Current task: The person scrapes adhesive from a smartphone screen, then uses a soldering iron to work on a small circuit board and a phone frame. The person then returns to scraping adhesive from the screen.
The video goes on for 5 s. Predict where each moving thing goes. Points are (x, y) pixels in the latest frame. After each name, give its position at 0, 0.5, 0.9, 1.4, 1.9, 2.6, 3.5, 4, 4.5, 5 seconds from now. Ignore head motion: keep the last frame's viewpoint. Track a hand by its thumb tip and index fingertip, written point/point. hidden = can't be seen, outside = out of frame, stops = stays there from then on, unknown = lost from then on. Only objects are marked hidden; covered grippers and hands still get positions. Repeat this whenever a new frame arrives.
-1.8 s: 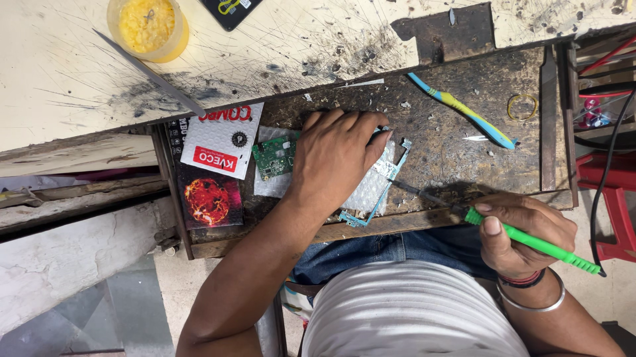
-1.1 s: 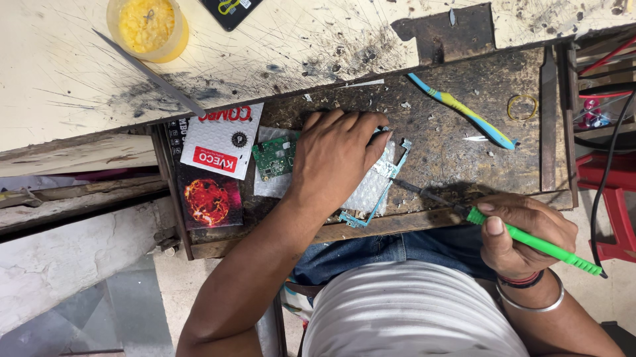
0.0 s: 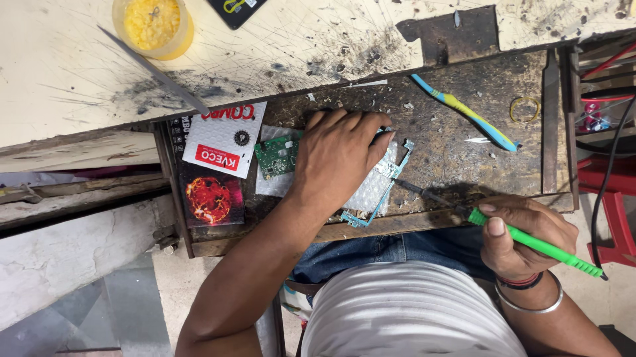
green-handled soldering iron: (498, 229) (498, 229) (497, 229) (487, 226) (486, 223) (483, 225) (482, 222) (481, 224) (486, 216) (617, 207)
right hand: (496, 213)/(496, 208) (494, 213)/(496, 211) (494, 213)/(496, 209) (480, 215)/(483, 204) (482, 212)/(483, 202) (477, 215)/(478, 202) (476, 212)/(477, 202) (476, 213)/(477, 202) (488, 211)/(487, 199) outside/(630, 197)

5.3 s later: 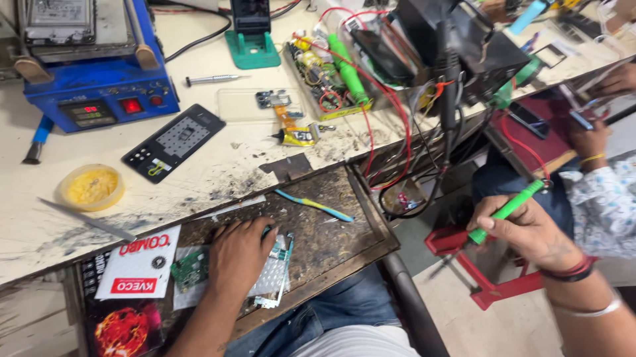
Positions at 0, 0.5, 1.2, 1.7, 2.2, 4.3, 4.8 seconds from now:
green-handled soldering iron: (485, 229) (607, 125) outside hidden hidden hidden hidden
left hand: (274, 232)/(268, 225) (275, 231)/(268, 224) (272, 225)/(266, 216) (272, 225)/(267, 213) (256, 230)/(255, 218) unknown
right hand: (482, 219)/(476, 226) (584, 127)/(614, 130) outside unknown

